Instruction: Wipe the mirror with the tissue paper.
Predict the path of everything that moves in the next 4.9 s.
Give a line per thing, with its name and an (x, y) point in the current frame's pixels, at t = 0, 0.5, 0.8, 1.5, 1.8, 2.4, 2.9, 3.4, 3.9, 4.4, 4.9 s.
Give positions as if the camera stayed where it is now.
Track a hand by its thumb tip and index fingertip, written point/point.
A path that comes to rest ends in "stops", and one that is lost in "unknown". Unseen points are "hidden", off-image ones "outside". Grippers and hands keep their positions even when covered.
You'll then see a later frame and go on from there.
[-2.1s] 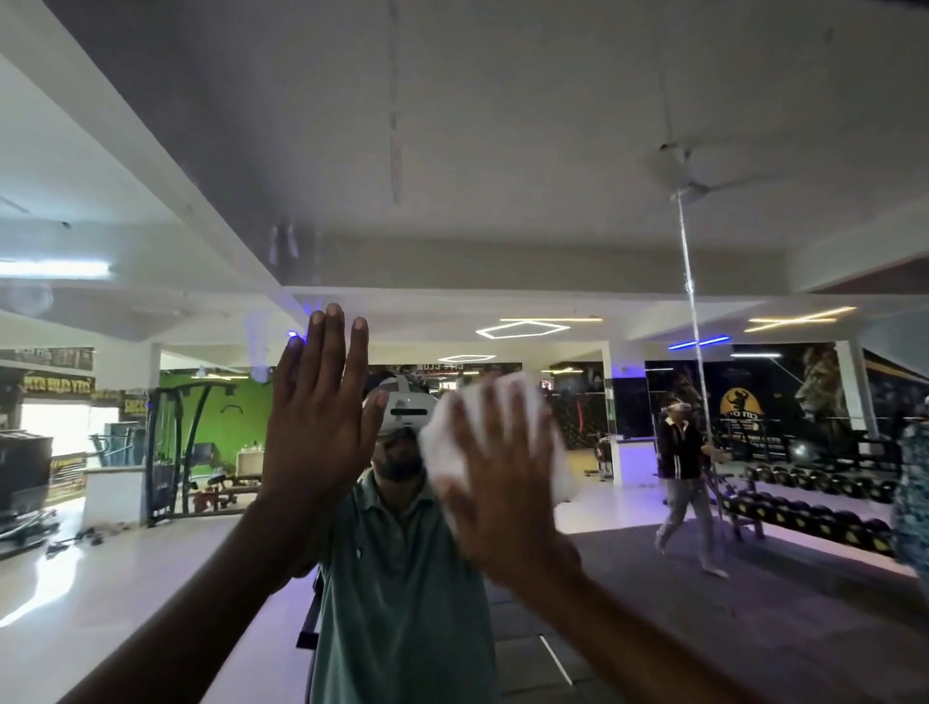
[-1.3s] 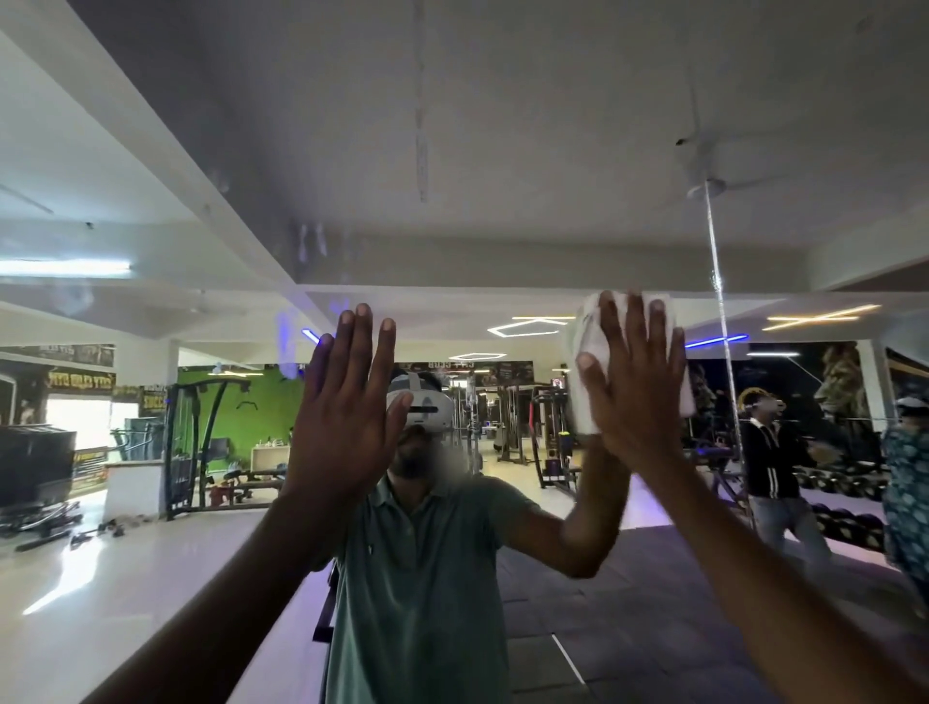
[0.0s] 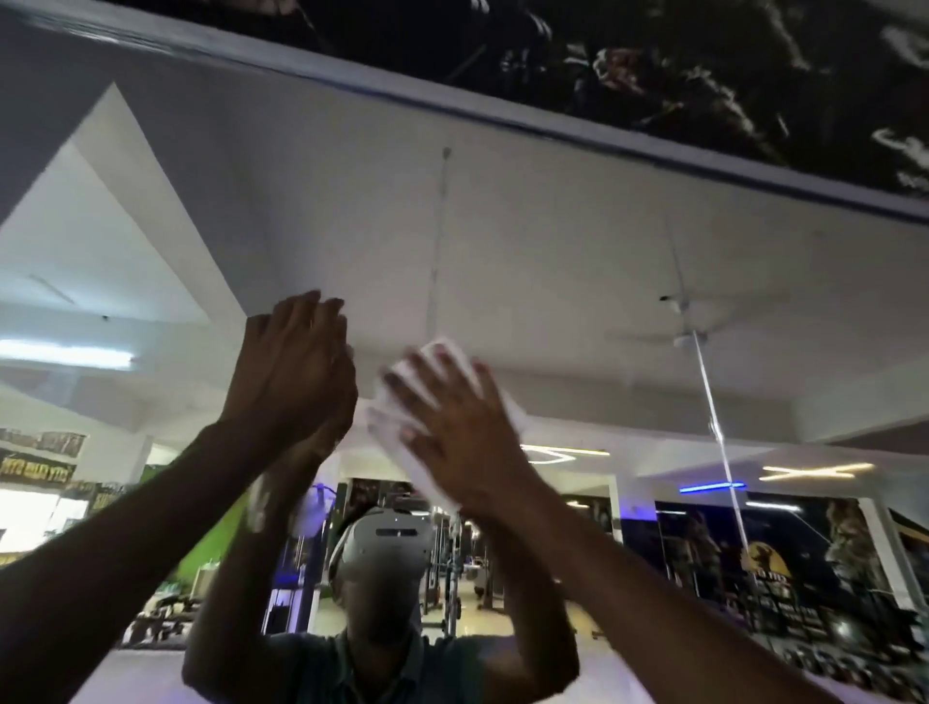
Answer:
white tissue paper: (443, 421) (502, 425) (666, 407) (517, 388) (606, 401) (677, 427) (687, 410) (685, 406) (631, 360) (555, 285) (515, 288)
left hand: (342, 348)/(333, 315) (330, 371)/(325, 316) (329, 370)/(323, 315) (330, 371)/(322, 316) (326, 370)/(322, 316) (327, 377)/(323, 320) (460, 402)/(442, 343) (459, 401)/(442, 342) (370, 370)/(366, 327) (301, 320)/(289, 277) (298, 319)/(286, 273)
right hand: (404, 423)/(392, 368) (454, 422)/(465, 360) (632, 377)/(658, 350) (477, 375)/(499, 326) (577, 384)/(588, 340) (648, 403)/(674, 370) (655, 388)/(679, 352) (655, 383)/(678, 350) (596, 332)/(628, 310) (524, 267)/(537, 242) (483, 281)/(497, 260)

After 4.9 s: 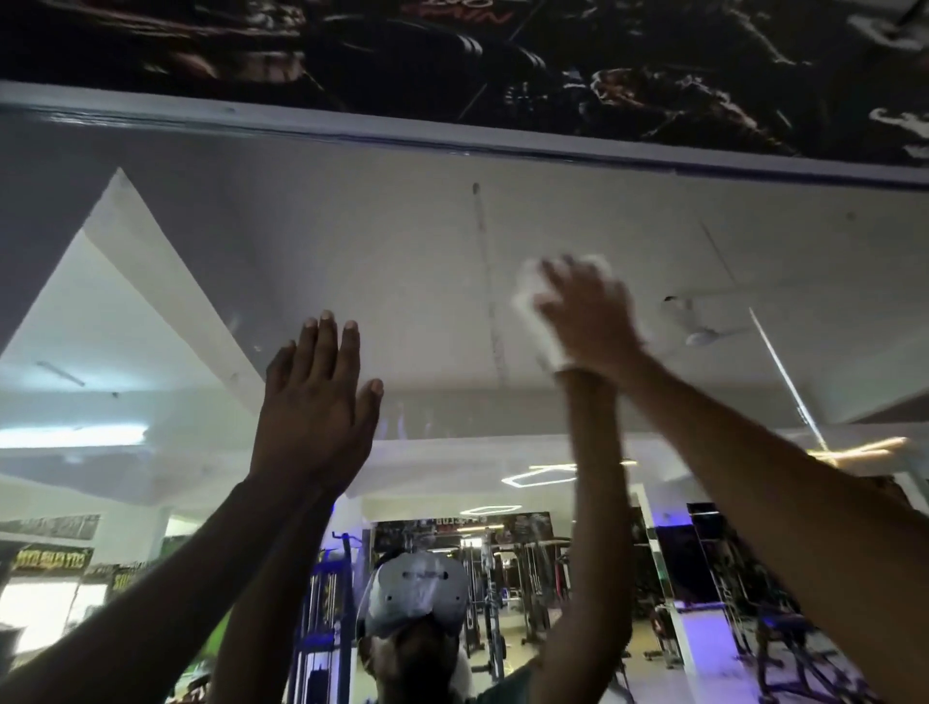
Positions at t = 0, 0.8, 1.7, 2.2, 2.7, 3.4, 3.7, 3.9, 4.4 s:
white tissue paper: (570, 311) (584, 386) (546, 602) (593, 665) outside (591, 568) (412, 688) (565, 563) (547, 666)
left hand: (367, 375)/(344, 329) (261, 472)/(265, 406) (327, 501)/(312, 427) (398, 543)/(381, 461) (433, 559)/(391, 478) (251, 647)/(241, 547) (254, 648)/(239, 550) (249, 652)/(238, 550) (246, 654)/(234, 555)
right hand: (540, 308)/(544, 285) (542, 361)/(573, 327) (485, 604)/(480, 511) (534, 671)/(525, 568) outside/(513, 632) (534, 559)/(548, 480) outside/(365, 587) (506, 549)/(521, 471) (488, 653)/(503, 555)

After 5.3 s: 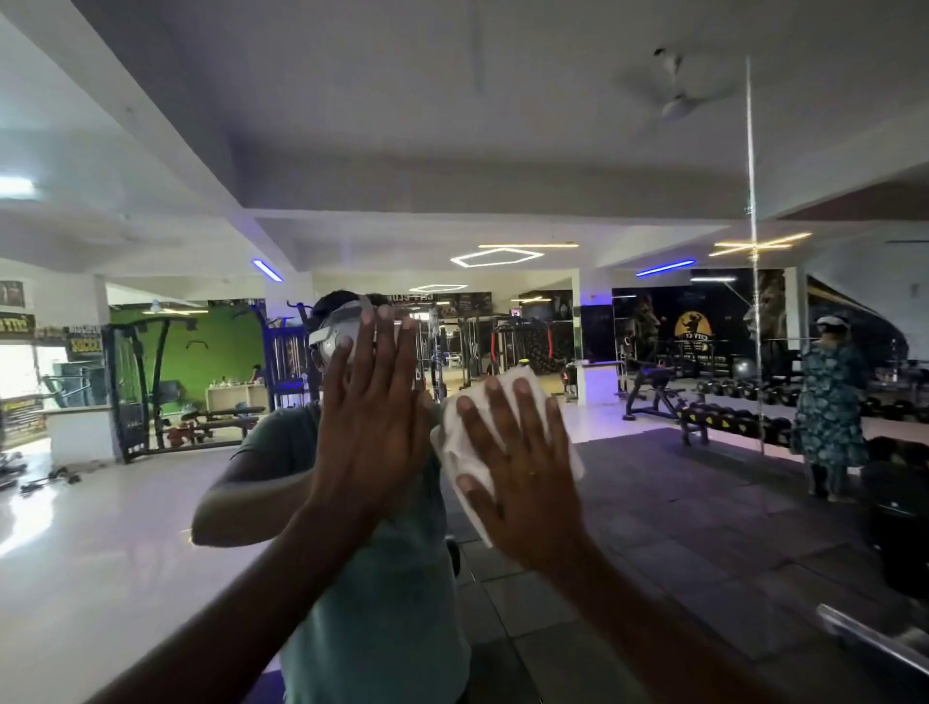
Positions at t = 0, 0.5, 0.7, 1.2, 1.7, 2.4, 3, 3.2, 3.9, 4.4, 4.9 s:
white tissue paper: (507, 450) (523, 473) (631, 420) (606, 452) (422, 370) (568, 331) (516, 350) (415, 409) (396, 256) (326, 242) (257, 355)
left hand: (418, 385)/(399, 318) (413, 394)/(399, 326) (417, 391)/(400, 324) (384, 452)/(370, 389) (182, 346)/(141, 272) (181, 371)/(147, 292) (197, 385)/(145, 305) (195, 383)/(146, 305) (132, 378)/(100, 289) (48, 250)/outside (48, 251)/outside
right hand: (464, 464)/(471, 396) (472, 499)/(488, 426) (599, 419)/(621, 363) (563, 451)/(583, 391) (379, 381)/(378, 305) (533, 310)/(583, 267) (469, 330)/(530, 280) (353, 425)/(380, 344) (344, 247)/(374, 175) (280, 273)/(268, 191) (207, 369)/(194, 284)

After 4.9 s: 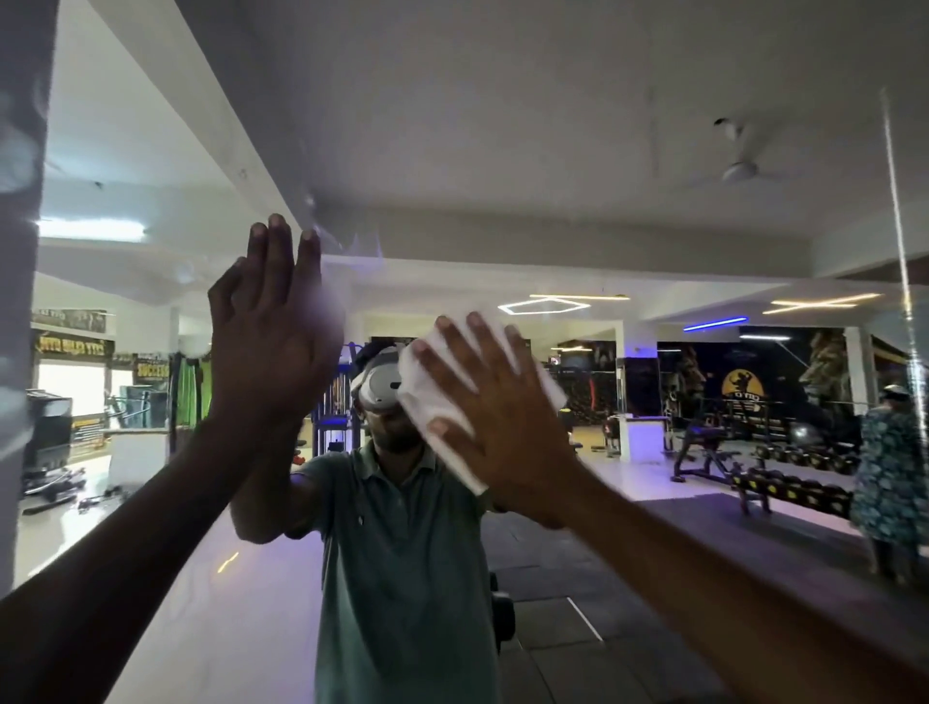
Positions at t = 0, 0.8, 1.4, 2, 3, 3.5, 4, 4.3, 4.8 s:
white tissue paper: (476, 399) (618, 219) (559, 247) (562, 264) (648, 249) (698, 297) (680, 327) (449, 404) (443, 418)
left hand: (328, 304)/(301, 234) (329, 305)/(299, 234) (368, 272)/(339, 216) (426, 254)/(386, 196) (412, 259)/(388, 194) (402, 261)/(386, 198) (364, 308)/(356, 240) (341, 331)/(341, 264) (323, 345)/(326, 278)
right hand: (433, 408)/(430, 335) (580, 191)/(616, 152) (508, 247)/(542, 179) (518, 281)/(523, 208) (617, 230)/(635, 185) (675, 280)/(697, 235) (639, 315)/(667, 262) (385, 426)/(411, 342) (382, 440)/(404, 358)

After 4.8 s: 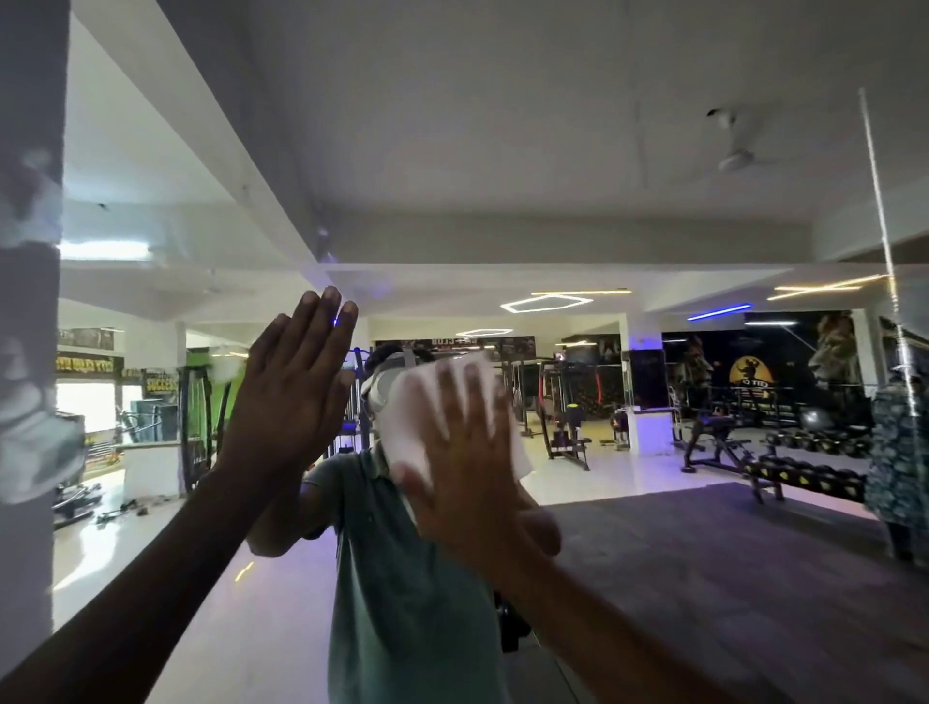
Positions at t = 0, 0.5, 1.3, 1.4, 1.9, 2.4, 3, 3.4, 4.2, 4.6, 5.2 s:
white tissue paper: (454, 428) (479, 466) (629, 251) (640, 254) (636, 179) (612, 120) (558, 107) (498, 54) (420, 218) (499, 206) (379, 281)
left hand: (340, 366)/(341, 304) (347, 367)/(341, 305) (345, 332)/(329, 281) (341, 303)/(321, 247) (351, 258)/(335, 210) (351, 259)/(335, 210) (362, 187)/(321, 130) (359, 185)/(320, 127) (343, 201)/(318, 130) (326, 268)/(295, 160) (307, 327)/(279, 211)
right hand: (399, 451)/(416, 374) (422, 477)/(445, 402) (588, 243)/(654, 207) (591, 217)/(654, 198) (609, 153)/(662, 126) (569, 106)/(601, 76) (525, 95)/(544, 60) (458, 40)/outside (369, 220)/(367, 157) (457, 184)/(487, 131) (322, 280)/(333, 206)

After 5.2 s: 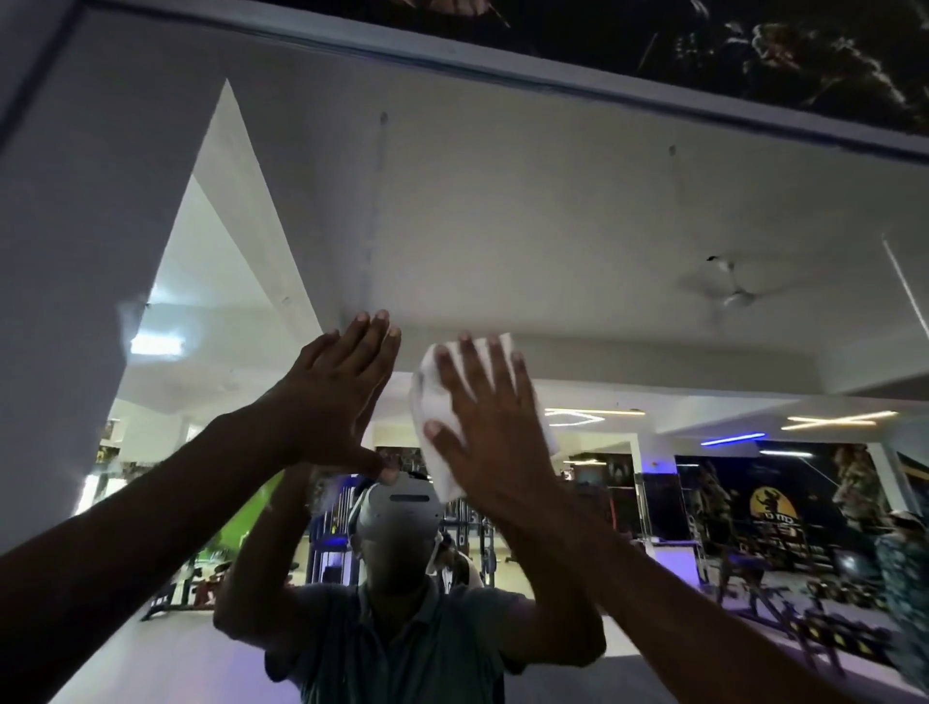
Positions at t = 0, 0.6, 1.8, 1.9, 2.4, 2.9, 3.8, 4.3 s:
white tissue paper: (480, 414) (453, 493) (662, 457) (604, 493) (715, 498) (765, 603) outside outside
left hand: (412, 460)/(385, 340) (378, 478)/(366, 362) (368, 479)/(340, 404) (391, 476)/(364, 408) (489, 508)/(467, 436) (532, 603)/(500, 520) outside/(474, 686) (256, 703)/(207, 616)
right hand: (426, 410)/(443, 341) (401, 495)/(409, 417) (637, 431)/(674, 405) (576, 456)/(617, 417) (695, 458)/(730, 430) (726, 573)/(780, 538) outside/(737, 649) outside/(546, 628)

